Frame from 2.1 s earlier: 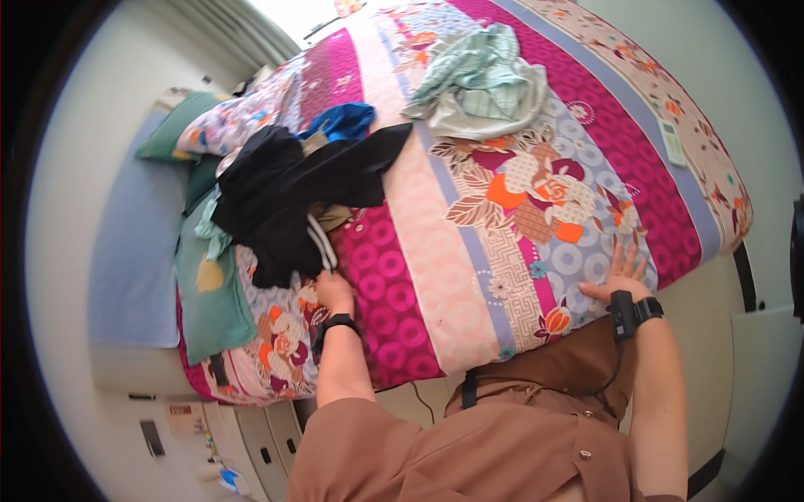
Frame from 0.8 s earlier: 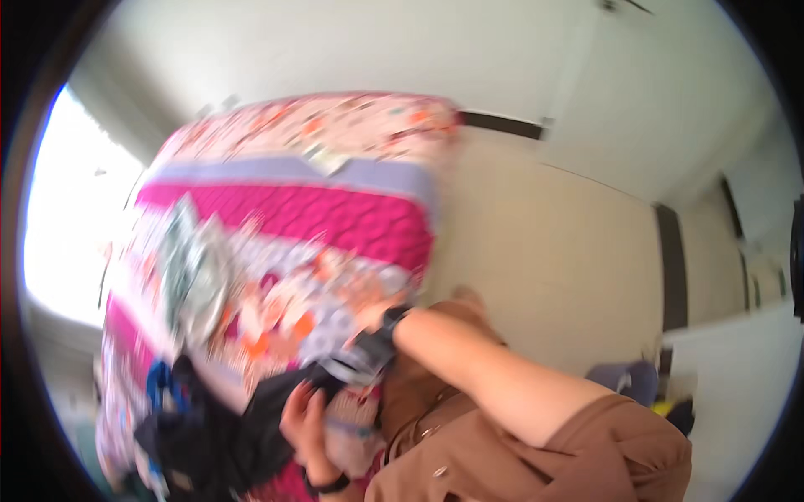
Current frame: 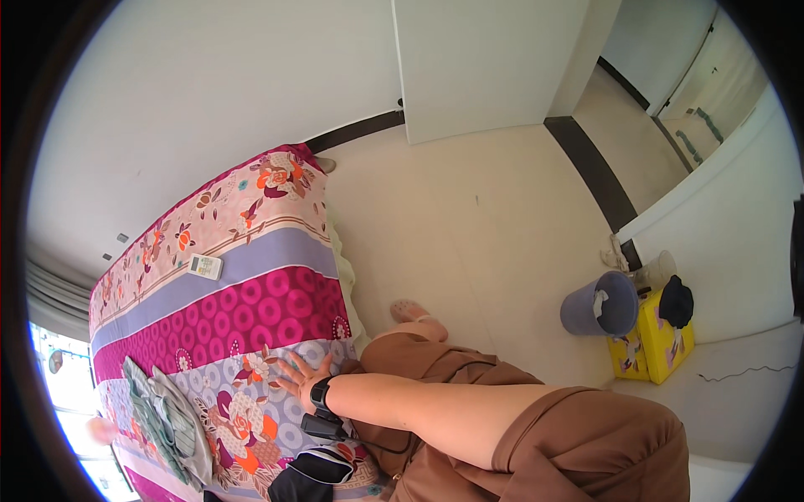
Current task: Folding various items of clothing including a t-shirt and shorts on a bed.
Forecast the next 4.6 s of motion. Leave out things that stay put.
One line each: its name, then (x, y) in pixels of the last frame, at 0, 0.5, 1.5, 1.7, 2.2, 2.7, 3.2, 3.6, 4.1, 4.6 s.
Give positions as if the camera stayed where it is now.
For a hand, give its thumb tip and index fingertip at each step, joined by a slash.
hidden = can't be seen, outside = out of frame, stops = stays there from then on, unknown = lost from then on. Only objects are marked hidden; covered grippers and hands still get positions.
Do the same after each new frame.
black shorts with white stripes: (308, 479) (308, 479) (316, 491) (314, 484) (316, 490) (321, 490) (328, 472) (346, 475) (347, 462) (223, 436)
right hand: (312, 358)/(292, 353) (302, 366)/(286, 356) (323, 401)/(286, 362) (322, 420)/(286, 367) (321, 414)/(284, 363) (321, 407)/(286, 359) (323, 406)/(287, 360) (319, 414)/(284, 367) (323, 405)/(289, 373) (309, 369)/(295, 358)

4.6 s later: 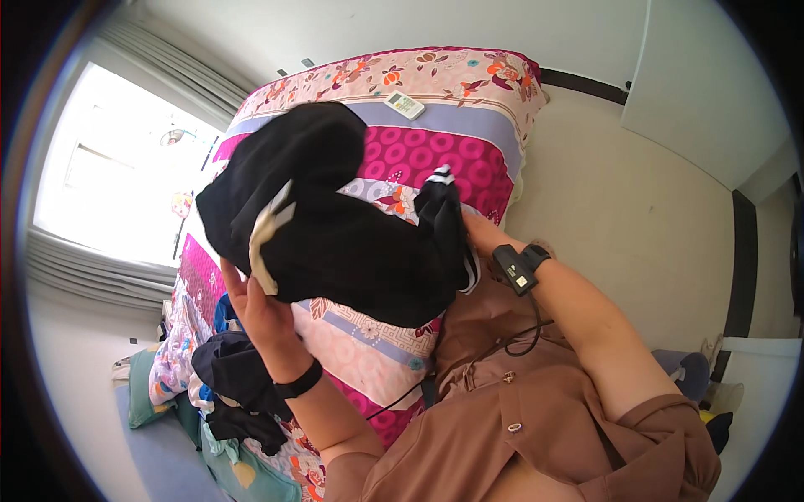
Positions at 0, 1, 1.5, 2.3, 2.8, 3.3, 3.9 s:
black shorts with white stripes: (333, 232) (376, 297) (256, 130) (370, 279) (379, 279) (394, 300) (412, 308)
left hand: (264, 276)/(238, 246) (331, 325)/(325, 318) (87, 152)/(110, 121) (332, 410)/(338, 407) (324, 387)/(339, 382) (342, 413)/(342, 396) (320, 376)/(323, 379)
right hand: (450, 231)/(443, 216) (443, 258)/(445, 236) (454, 210)/(455, 165) (427, 240)/(442, 207) (444, 272)/(465, 234) (498, 280)/(483, 263) (510, 234)/(508, 214)

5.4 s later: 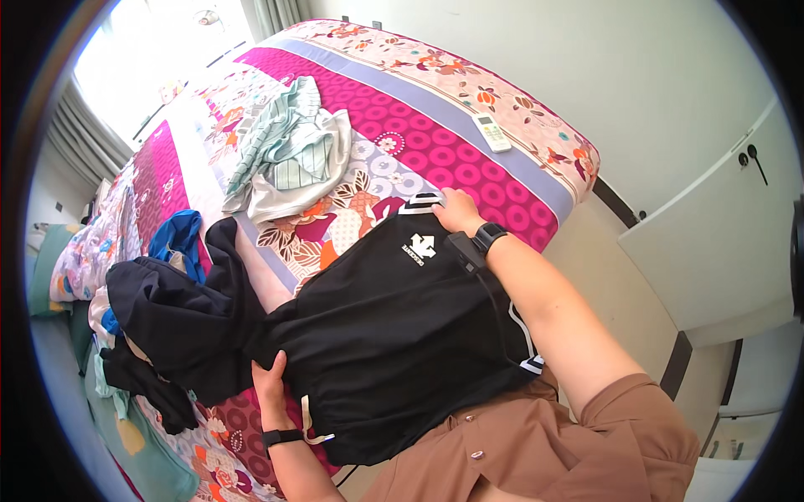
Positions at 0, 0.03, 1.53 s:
black shorts with white stripes: (389, 339) (391, 337) (391, 305)
left hand: (281, 353)/(267, 341) (281, 353)/(267, 341) (266, 294)/(270, 293)
right hand: (435, 209)/(444, 194) (433, 207)/(442, 194) (454, 204)/(464, 175)

